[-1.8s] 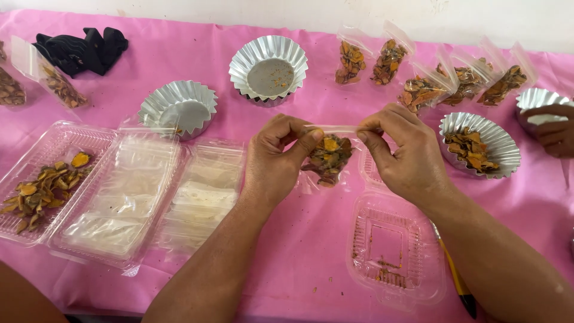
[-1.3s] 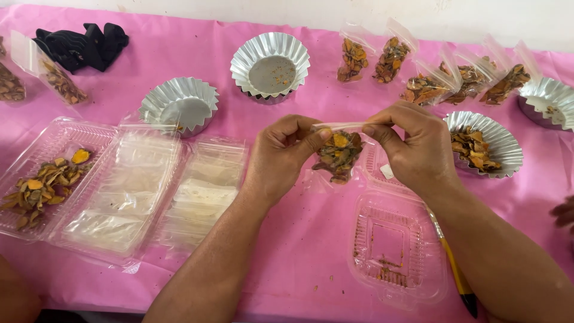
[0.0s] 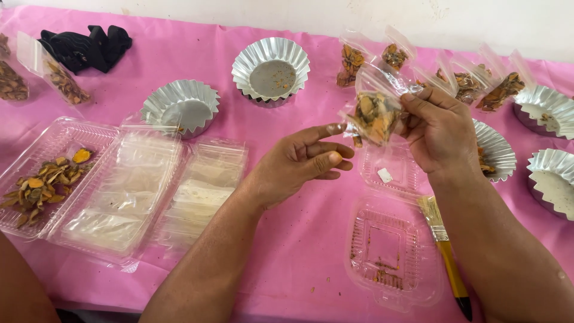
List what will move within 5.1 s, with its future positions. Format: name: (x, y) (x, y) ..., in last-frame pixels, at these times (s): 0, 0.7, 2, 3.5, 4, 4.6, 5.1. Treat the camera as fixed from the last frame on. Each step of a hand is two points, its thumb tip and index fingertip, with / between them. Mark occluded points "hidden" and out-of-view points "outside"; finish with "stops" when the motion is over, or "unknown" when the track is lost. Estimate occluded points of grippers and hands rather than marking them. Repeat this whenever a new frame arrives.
small zip bag of dried turmeric slices: (374, 112) (356, 124) (362, 128) (374, 99) (352, 106) (352, 115) (393, 84)
left hand: (336, 157)/(344, 129) (340, 150)/(338, 140) (344, 150)/(348, 147) (338, 147)/(320, 111) (301, 126)/(310, 122) (304, 123)/(311, 126) (319, 135)/(341, 132)
right hand: (402, 99)/(405, 106) (398, 100)/(396, 100) (395, 109)/(398, 115) (430, 83)/(426, 82) (403, 97)/(400, 92) (395, 99)/(394, 97) (450, 78)/(445, 76)

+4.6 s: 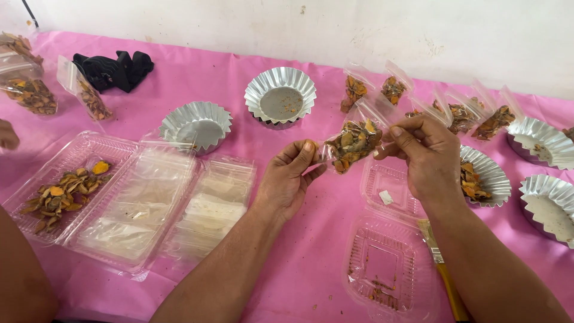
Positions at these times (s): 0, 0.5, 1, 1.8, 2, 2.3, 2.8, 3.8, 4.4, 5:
small zip bag of dried turmeric slices: (354, 139) (393, 112) (356, 90) (336, 97) stops
small clear clamshell container with white sticker: (393, 227) (393, 227) (393, 227) (393, 227) (393, 227) (393, 227) (360, 208) (356, 175) stops
left hand: (310, 145)/(316, 147) (324, 156)/(344, 154) (321, 198)/(354, 183) (322, 201)/(348, 189) (331, 186)/(346, 183) (320, 174)/(337, 171) (323, 178)/(332, 171) (322, 149)/(356, 156) (415, 284)/(448, 187) (286, 322)/(283, 295)
right hand: (394, 126)/(393, 124) (443, 109)/(439, 107) (380, 69)/(372, 69) (346, 82)/(354, 73) (375, 84)/(380, 77) (402, 177)/(404, 173) (363, 211)/(363, 200) (301, 274)/(280, 241) (464, 173)/(384, 154) (494, 309)/(475, 270)

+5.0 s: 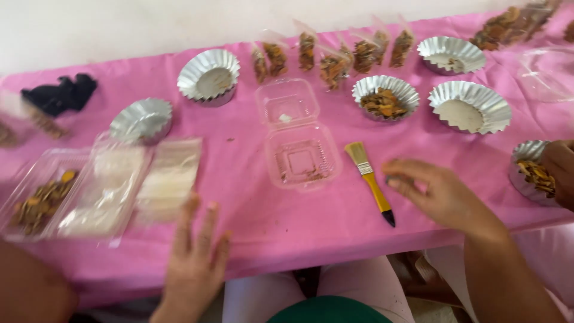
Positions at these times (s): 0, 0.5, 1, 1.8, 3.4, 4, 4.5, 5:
small clear clamshell container with white sticker: (295, 132) (295, 132) (295, 132) (293, 198) hidden hidden outside outside
yellow-handled paintbrush: (370, 181) (370, 181) (370, 181) (370, 181) (370, 181) (365, 140) (352, 103) hidden
right hand: (392, 188)/(380, 168) (393, 227)/(380, 212) (330, 278)/(316, 264) (340, 288)/(314, 276) (336, 269)/(318, 247) (373, 158)/(364, 144) (374, 104)/(357, 103) (330, 129)/(351, 127)

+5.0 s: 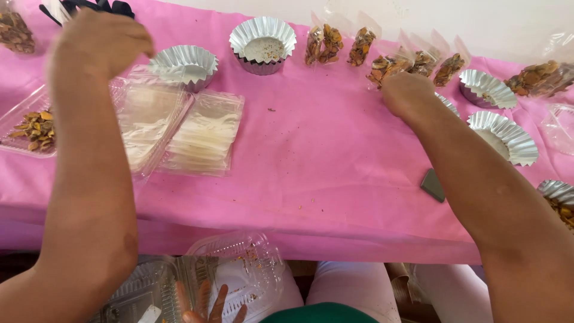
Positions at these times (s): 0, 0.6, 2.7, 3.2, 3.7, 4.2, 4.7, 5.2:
small clear clamshell container with white sticker: (184, 287) (188, 281) (192, 273) (194, 275) (198, 277) (203, 280) (204, 276) (214, 273)
yellow-handled paintbrush: hidden hidden (320, 79) (297, 110) (262, 110) (275, 108) (265, 169) (313, 95)
left hand: (229, 170)/(252, 164) (189, 94)/(207, 83) (201, 293)/(227, 272) unknown
right hand: (383, 108)/(408, 110) (412, 95)/(409, 109) (335, 84)/(321, 84) (320, 110)/(305, 111) (277, 119)/(267, 124) (304, 108)/(286, 119) (304, 155)/(267, 169) (339, 106)/(324, 111)

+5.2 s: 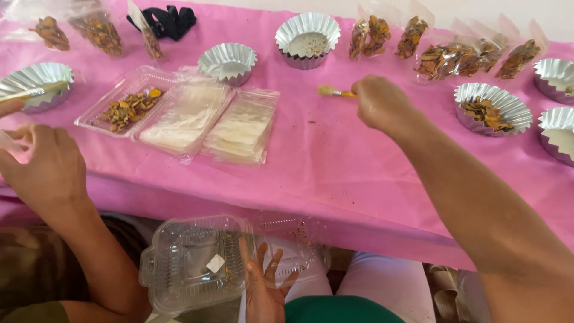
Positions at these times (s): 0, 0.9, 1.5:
yellow-handled paintbrush: (347, 94) (357, 95) (379, 93)
right hand: (374, 105)/(359, 110) (386, 101)/(363, 103) (406, 102)/(387, 101)

